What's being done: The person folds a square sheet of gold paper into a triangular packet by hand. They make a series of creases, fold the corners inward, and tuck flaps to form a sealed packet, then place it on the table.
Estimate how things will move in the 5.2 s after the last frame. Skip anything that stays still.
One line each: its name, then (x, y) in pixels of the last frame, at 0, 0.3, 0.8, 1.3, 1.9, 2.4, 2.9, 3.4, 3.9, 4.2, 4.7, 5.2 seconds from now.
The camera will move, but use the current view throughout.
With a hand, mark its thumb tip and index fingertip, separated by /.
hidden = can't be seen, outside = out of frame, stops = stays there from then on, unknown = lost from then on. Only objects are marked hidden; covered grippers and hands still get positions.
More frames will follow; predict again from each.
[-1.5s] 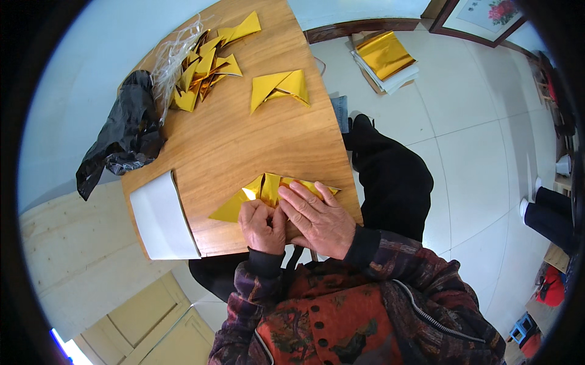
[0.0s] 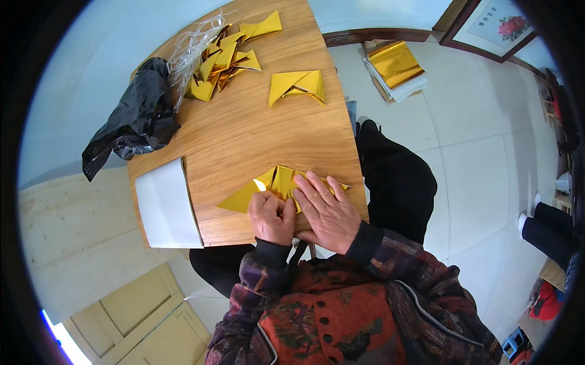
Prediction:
left hand: (290, 202)/(283, 210) (285, 197)/(279, 205) (294, 226)/(293, 204) (288, 237)/(294, 203) (286, 232)/(294, 200) (288, 236)/(288, 202) (299, 236)/(301, 212) (293, 226)/(298, 212) (299, 230)/(301, 205) (287, 229)/(290, 209) (299, 235)/(295, 211) (298, 231)/(296, 208)
right hand: (299, 236)/(297, 191) (298, 235)/(293, 194) (303, 226)/(294, 189) (302, 213)/(303, 174) (361, 162)/(371, 133) (301, 231)/(295, 192) (300, 214)/(300, 180) (328, 189)/(333, 153) (314, 229)/(303, 196) (321, 232)/(298, 204) (323, 232)/(296, 207) (353, 219)/(343, 179)

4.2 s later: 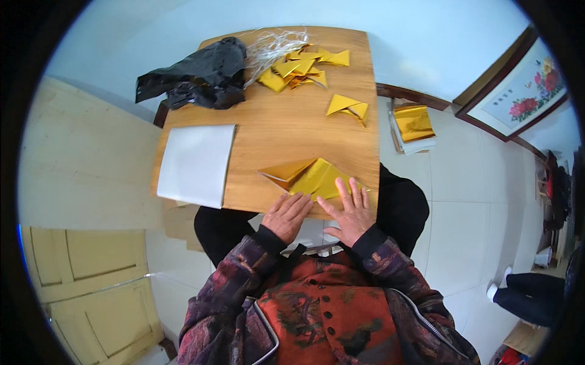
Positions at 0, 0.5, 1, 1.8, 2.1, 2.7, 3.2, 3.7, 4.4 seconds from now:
folded gold paper sheet: (314, 179) (313, 179) (316, 178) (313, 178) (312, 178) (310, 178) (309, 192) (311, 195) (310, 197)
left hand: (299, 220)/(310, 201) (306, 230)/(313, 204) (305, 227)/(314, 203) (312, 201)/(302, 168) (309, 205)/(303, 174) (294, 174)/(292, 161) (292, 209)/(294, 204) (290, 212)/(299, 198) (285, 217)/(295, 202)
right hand: (328, 230)/(319, 198) (329, 231)/(317, 199) (357, 225)/(360, 188) (319, 215)/(318, 182) (317, 217)/(318, 183) (333, 184)/(334, 159) (332, 201)/(329, 190) (332, 229)/(323, 199) (331, 231)/(324, 199)

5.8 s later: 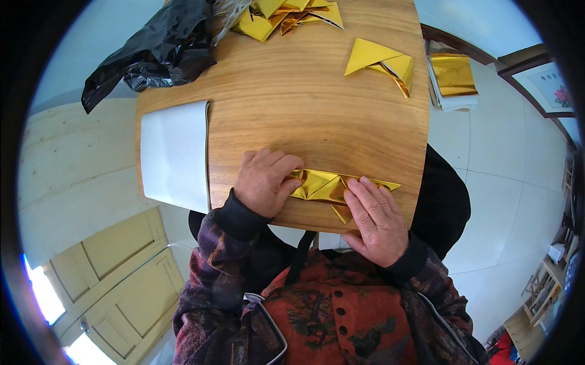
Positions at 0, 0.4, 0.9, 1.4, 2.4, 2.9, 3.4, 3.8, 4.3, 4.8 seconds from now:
folded gold paper sheet: (324, 187) (323, 185) (322, 184) (321, 184) (323, 177) (323, 178) (323, 178) (323, 174) stops
left hand: (298, 182)/(298, 168) (298, 183)/(299, 168) (297, 182)/(299, 169) (298, 181)/(301, 169) (301, 172)/(301, 163) (300, 174)/(300, 163) (300, 173)/(300, 163) (308, 188)/(309, 172) (309, 180)/(306, 167) (339, 215)/(320, 168)
right hand: (348, 236)/(347, 192) (340, 243)/(330, 201) (339, 241)/(330, 197) (339, 235)/(331, 195) unknown

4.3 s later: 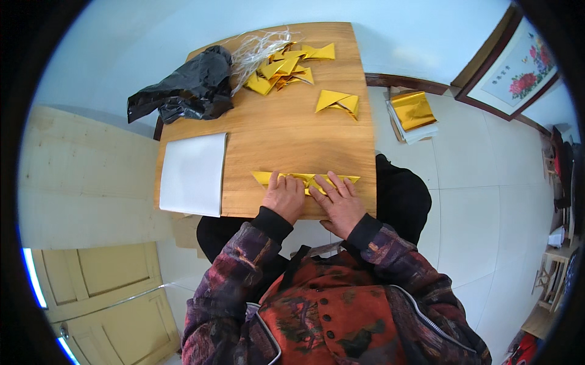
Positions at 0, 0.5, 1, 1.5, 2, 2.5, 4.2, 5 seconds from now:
left hand: (297, 192)/(294, 183) (322, 221)/(304, 182) (320, 225)/(319, 187) (322, 222)/(321, 188) (328, 218)/(323, 188) (321, 201)/(300, 173) (311, 191)/(313, 166) (310, 201)/(316, 170)
right hand: (323, 221)/(311, 189) (320, 221)/(311, 190) (353, 227)/(340, 194) (320, 218)/(318, 179) (313, 213)/(310, 179) (319, 210)/(312, 177) (335, 247)/(336, 212) (358, 232)/(340, 203)

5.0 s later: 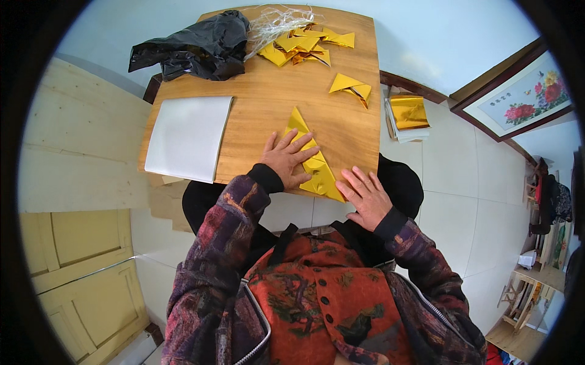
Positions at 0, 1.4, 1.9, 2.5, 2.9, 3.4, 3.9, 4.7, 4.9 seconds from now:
left hand: (306, 179)/(318, 149) (307, 191)/(325, 157) (301, 185)/(323, 151) (300, 184)/(321, 149) (300, 184)/(321, 147) (299, 187)/(323, 156) (299, 186)/(322, 156) (305, 175)/(322, 154) (306, 175)/(322, 154)
right hand: (350, 216)/(339, 184) (331, 181)/(334, 182) (326, 170)/(332, 172) (326, 167)/(332, 168) (325, 167)/(332, 167) (324, 167)/(330, 167) (324, 167)/(331, 167) (313, 207)/(312, 177) (312, 210)/(311, 176)

